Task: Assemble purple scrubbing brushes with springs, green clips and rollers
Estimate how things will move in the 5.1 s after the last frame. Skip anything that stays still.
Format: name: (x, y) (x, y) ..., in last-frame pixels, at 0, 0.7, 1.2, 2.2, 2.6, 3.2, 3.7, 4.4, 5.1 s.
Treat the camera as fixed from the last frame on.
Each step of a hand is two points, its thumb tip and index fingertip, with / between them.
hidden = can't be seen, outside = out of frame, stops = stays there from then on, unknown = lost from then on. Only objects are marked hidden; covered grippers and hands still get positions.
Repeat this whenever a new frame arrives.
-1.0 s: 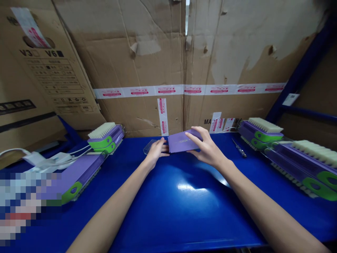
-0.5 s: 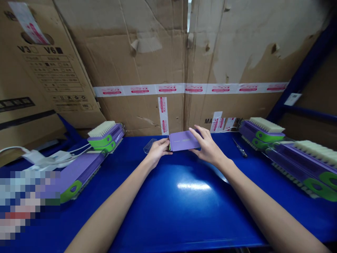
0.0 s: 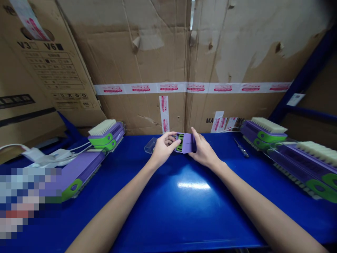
purple scrubbing brush: (186, 143) (195, 134) (192, 134) (186, 145) stops
small white and green roller: hidden (158, 147) (161, 148) (169, 142) stops
clear plastic cover: (150, 145) (150, 143) (150, 141) (141, 145) stops
left hand: (182, 141)/(178, 135) (153, 142)/(152, 140) (147, 140)/(149, 136) (172, 140)/(166, 136) (172, 142)/(167, 138) (172, 144)/(168, 138) (174, 147)/(170, 139) (167, 133)/(175, 141) (169, 133)/(175, 141)
right hand: (190, 151)/(191, 127) (191, 144)/(204, 125) (190, 146)/(203, 125) (196, 149)/(189, 131) (194, 150)/(188, 132) (193, 152)/(189, 133) stops

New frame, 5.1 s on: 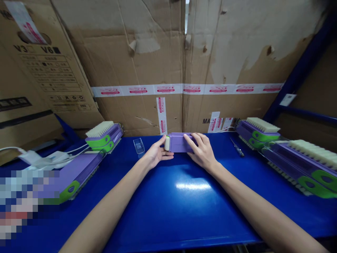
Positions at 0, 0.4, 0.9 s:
left hand: (166, 134)/(172, 141) (176, 149)/(170, 140) (173, 149)/(168, 141)

